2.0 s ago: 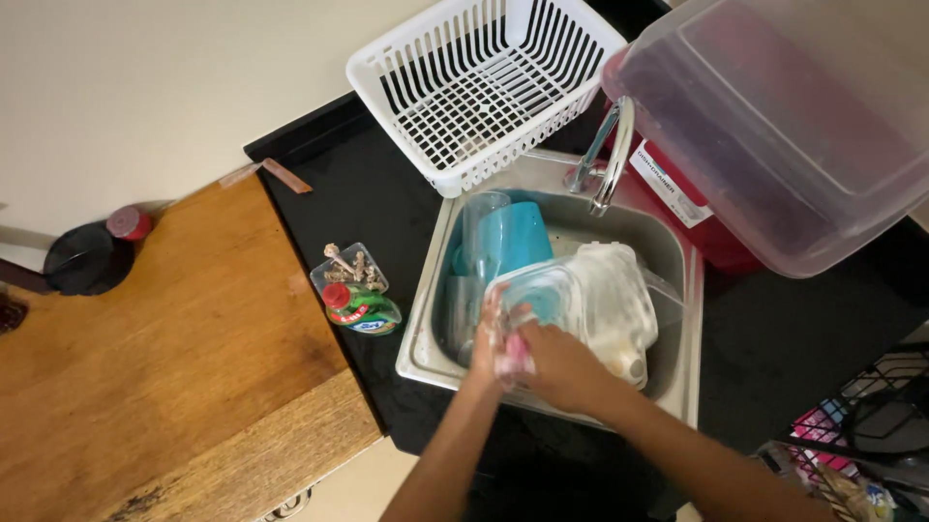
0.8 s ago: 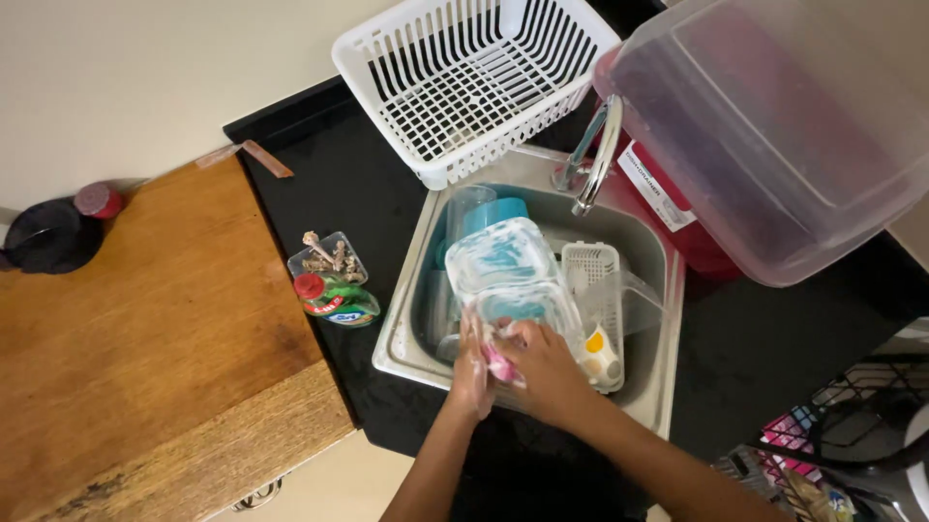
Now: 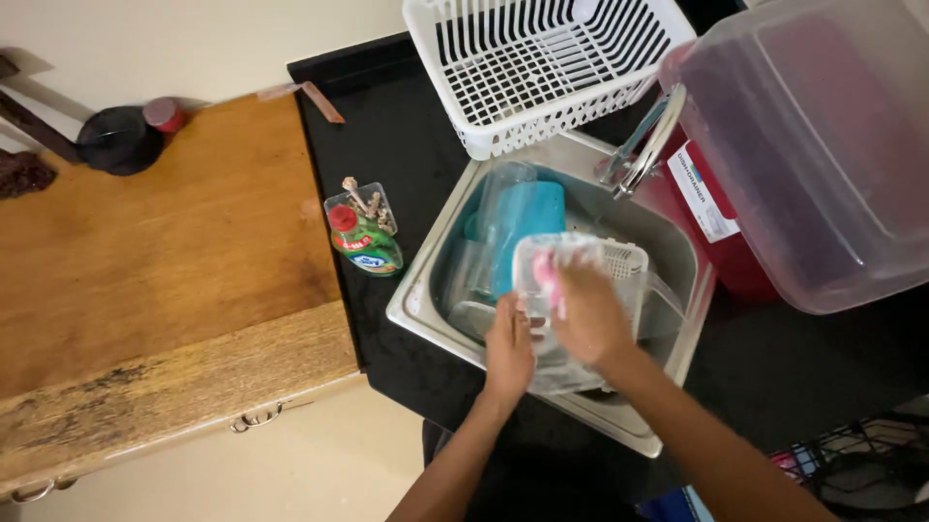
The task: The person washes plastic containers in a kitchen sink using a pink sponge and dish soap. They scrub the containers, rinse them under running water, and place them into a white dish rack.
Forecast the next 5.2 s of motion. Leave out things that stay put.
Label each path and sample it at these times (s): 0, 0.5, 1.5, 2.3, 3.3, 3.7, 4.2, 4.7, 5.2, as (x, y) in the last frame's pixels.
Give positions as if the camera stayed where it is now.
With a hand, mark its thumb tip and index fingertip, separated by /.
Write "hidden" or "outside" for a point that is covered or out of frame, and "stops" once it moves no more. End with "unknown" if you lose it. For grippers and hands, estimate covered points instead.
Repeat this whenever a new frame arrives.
pink sponge: (547, 276) (536, 284) (520, 302) (590, 280) (535, 300) (566, 259) (514, 246) (544, 222) (491, 301)
clear two-compartment plastic container: (559, 312) (536, 281) (516, 257) (520, 266) (497, 262) (494, 267) (538, 302) (530, 311) (505, 340)
left hand: (520, 318)/(523, 299) (555, 337)/(535, 296) (497, 286)/(528, 283) (505, 314)/(503, 292) (461, 271)/(503, 258) (457, 279)/(497, 263) (533, 316)/(536, 301) (500, 325)/(511, 319) (462, 288)/(478, 290)
right hand: (558, 294)/(554, 255) (518, 303)/(534, 270) (510, 315)/(501, 293) (574, 277)/(589, 248) (515, 327)/(514, 306) (558, 272)/(555, 242) (498, 261)/(496, 234) (532, 248)/(516, 225) (512, 320)/(505, 286)

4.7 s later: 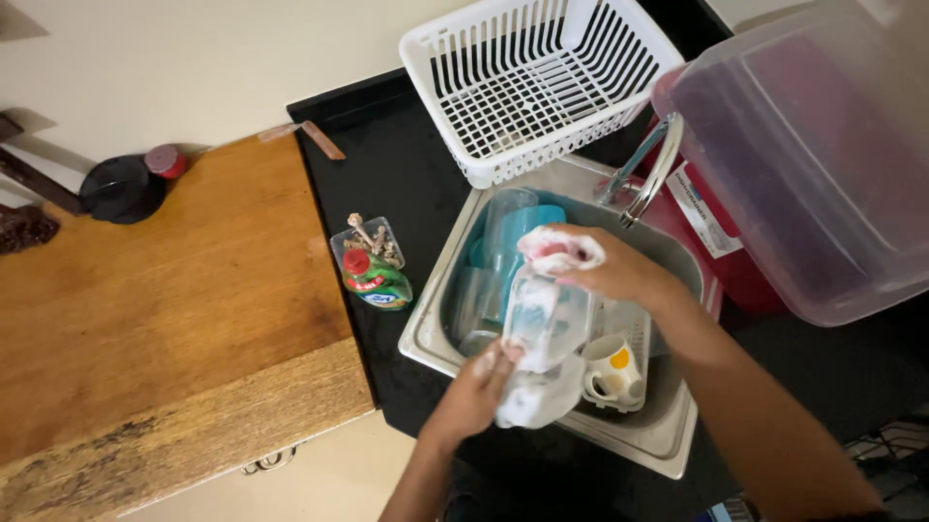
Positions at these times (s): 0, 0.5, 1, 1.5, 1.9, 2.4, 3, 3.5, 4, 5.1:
pink sponge: (552, 251) (504, 334) (558, 304) (538, 283) (542, 295) (545, 260) (547, 268) (604, 272) (597, 312) (524, 342)
clear two-compartment plastic container: (543, 341) (520, 370) (549, 346) (533, 313) (547, 341) (551, 329) (549, 327) (533, 296) (524, 369) (567, 359)
left hand: (514, 357)/(524, 349) (473, 321)/(489, 321) (511, 338)/(522, 345) (469, 337)/(477, 319) (506, 358)/(507, 344) (514, 358)/(506, 330) (489, 319)/(510, 307) (455, 312)/(488, 287) (443, 334)/(456, 333) (503, 342)/(532, 327)
right hand: (542, 278)/(523, 255) (526, 352)/(517, 319) (534, 287)/(526, 271) (526, 306)/(525, 278) (514, 306)/(523, 293) (514, 271)/(527, 249) (537, 294)/(531, 267) (559, 308)/(567, 274) (572, 328)/(566, 313) (531, 363)/(523, 335)

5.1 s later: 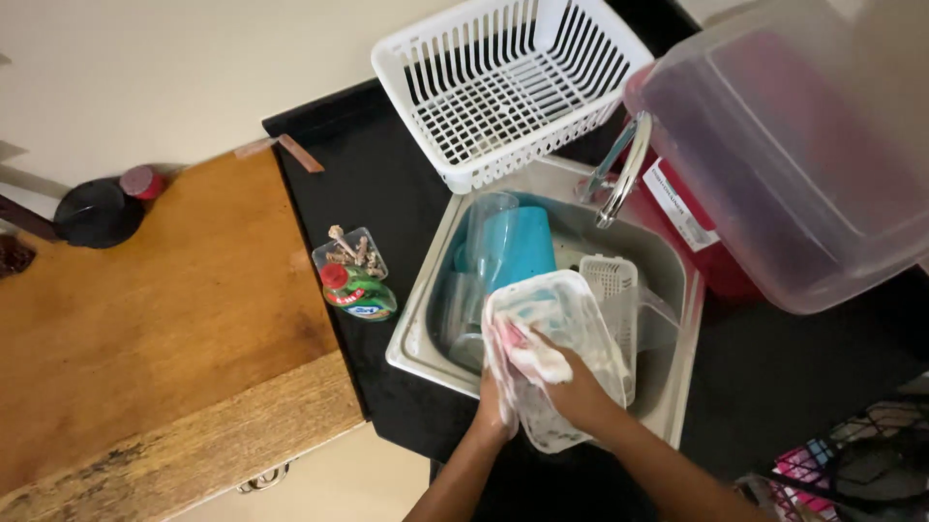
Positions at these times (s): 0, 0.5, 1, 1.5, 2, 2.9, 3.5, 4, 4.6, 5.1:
pink sponge: (515, 341) (618, 323) (573, 312) (578, 240) (557, 64) (533, 151) (679, 390) (692, 420) (599, 360) (685, 368)
clear two-compartment plastic container: (559, 355) (506, 306) (509, 265) (485, 211) (483, 84) (448, 110) stops
small clear rectangular plastic container: (649, 319) (649, 319) (649, 319) (649, 319) (649, 319) (649, 319) (649, 319) (592, 288) (495, 265) (526, 264)
left hand: (495, 342)/(522, 326) (438, 310)/(438, 298) (501, 296)/(485, 275) (465, 245)/(430, 204) (514, 309)/(515, 286) (535, 334)/(535, 319) (609, 339)/(594, 310) (565, 279)/(555, 275) (471, 276)/(459, 261) (476, 264)/(481, 250)
right hand: (523, 362)/(514, 334) (604, 334)/(609, 309) (553, 316)/(580, 295) (550, 259)/(562, 235) (542, 84)/(552, 64) (512, 165)/(510, 151) (674, 401)/(669, 374) (679, 435)/(673, 401) (597, 374)/(611, 350) (700, 378)/(699, 377)

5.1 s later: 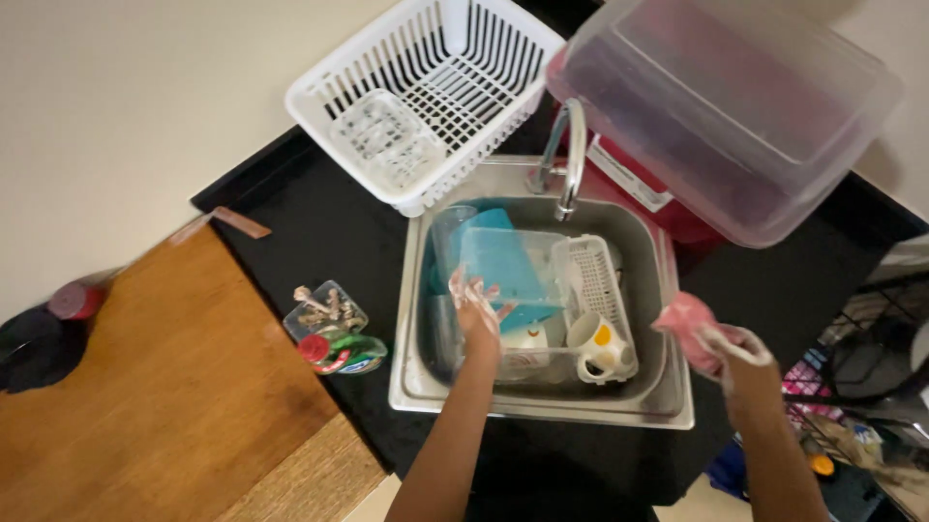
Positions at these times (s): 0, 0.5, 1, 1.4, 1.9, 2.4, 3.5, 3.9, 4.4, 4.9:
pink sponge: (690, 328) (728, 331) (690, 338) (689, 327) (687, 311) (686, 294) stops
small clear rectangular plastic container: (512, 268) (540, 266) (547, 263) (552, 259) (548, 250) (554, 250) (569, 251) (548, 225) (542, 242) (555, 232)
chrome faucet handle: (581, 168) (581, 168) (581, 168) (582, 158) (571, 157) (564, 142) stops
left hand: (463, 282)/(463, 265) (489, 277)/(493, 268) (503, 269)/(492, 255) (496, 268)/(496, 249) (493, 255)/(496, 241) (504, 257)/(505, 245) (567, 234)/(551, 204) (552, 248)/(527, 238) (515, 243)/(539, 252) (523, 221)/(513, 214)
right hand: (707, 335)/(704, 332) (719, 347)/(748, 328) (659, 349)/(685, 317) (567, 192)/(588, 148) (569, 184)/(584, 150) (532, 264)/(526, 248) (575, 251)/(561, 254) (557, 231)/(548, 239) (540, 217)/(553, 256) (598, 218)/(578, 234)

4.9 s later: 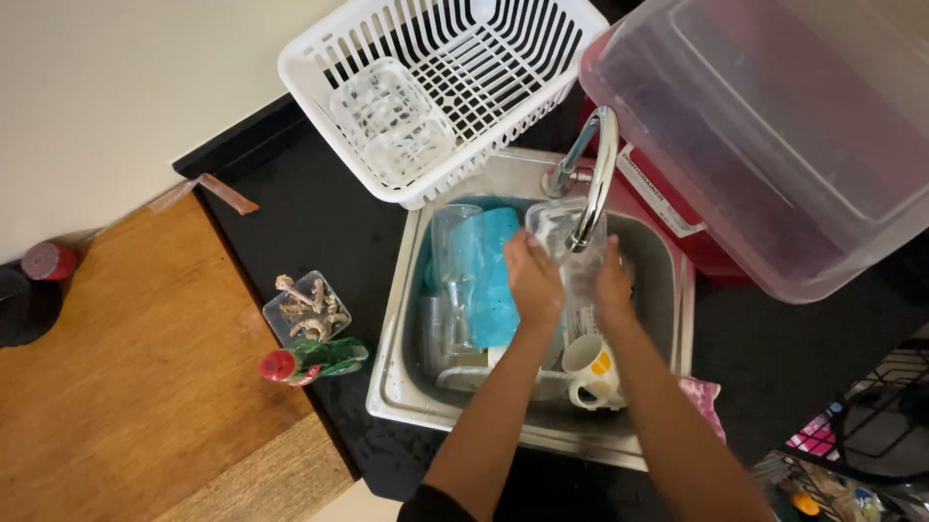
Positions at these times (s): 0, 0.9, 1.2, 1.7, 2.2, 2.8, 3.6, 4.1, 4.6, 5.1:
small clear rectangular plastic container: (566, 251) (555, 265) (540, 248) (533, 251) (567, 261) (541, 256) (550, 266) (528, 282) (511, 294) (531, 314)
chrome faucet handle: (582, 177) (582, 177) (582, 177) (582, 177) (582, 177) (582, 177) (582, 177) (609, 189) (612, 175) (612, 175)
left hand: (531, 239)/(522, 228) (488, 252)/(515, 248) (509, 262)/(502, 240) (492, 259)/(498, 243) (520, 278)/(521, 256) (548, 276)/(545, 258) (520, 278)/(517, 247) (504, 290)/(496, 270) (491, 305)/(473, 278) (510, 334)/(496, 323)
right hand: (616, 240)/(592, 252) (575, 299)/(559, 296) (563, 308)/(534, 291) (558, 317)/(527, 282) (575, 270)/(615, 231) (579, 244)/(580, 228) (618, 217)/(597, 212) (604, 170)/(581, 171) (719, 405)/(714, 386) (676, 417)/(711, 385)

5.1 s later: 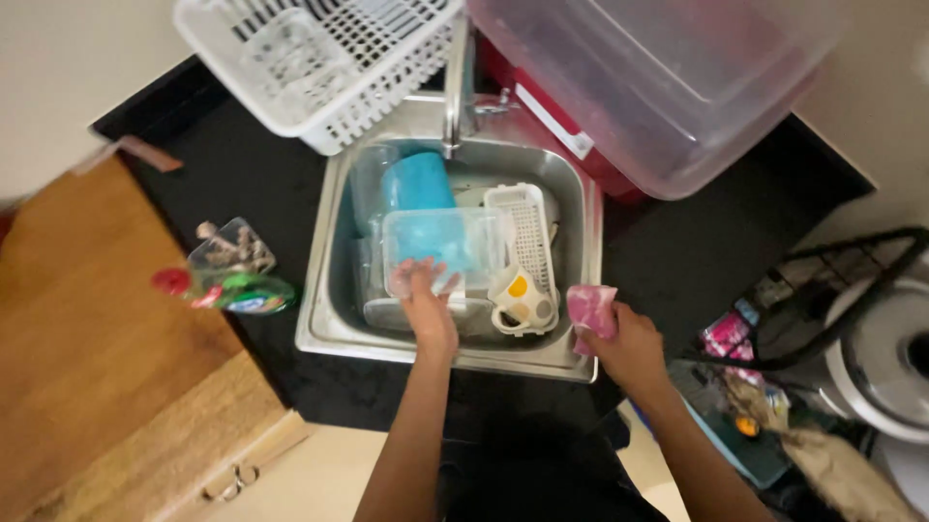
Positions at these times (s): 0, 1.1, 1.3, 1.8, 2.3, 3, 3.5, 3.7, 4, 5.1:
pink sponge: (591, 315) (477, 347) (445, 307) (484, 337) (473, 389) (499, 387) (502, 347) (517, 311) (511, 382) (519, 360)
small clear rectangular plastic container: (443, 249) (470, 258) (487, 261) (495, 304) (486, 300) (485, 288) (490, 281) (533, 315) (506, 304) (494, 296)
left hand: (422, 268)/(411, 261) (404, 259)/(413, 241) (461, 278)/(442, 254) (455, 301)/(459, 269) (437, 303)/(486, 292) (471, 310)/(472, 288) (489, 302)/(472, 278) (524, 326)/(494, 296) (426, 304)/(492, 286) (509, 326)/(481, 284)
right hand: (582, 335)/(615, 305) (482, 319)/(471, 309) (472, 269)/(464, 287) (490, 302)/(484, 288) (496, 372)/(464, 348) (492, 373)/(483, 330) (530, 292)/(510, 295) (521, 296)/(518, 281) (532, 348)/(514, 319) (521, 344)/(518, 330)

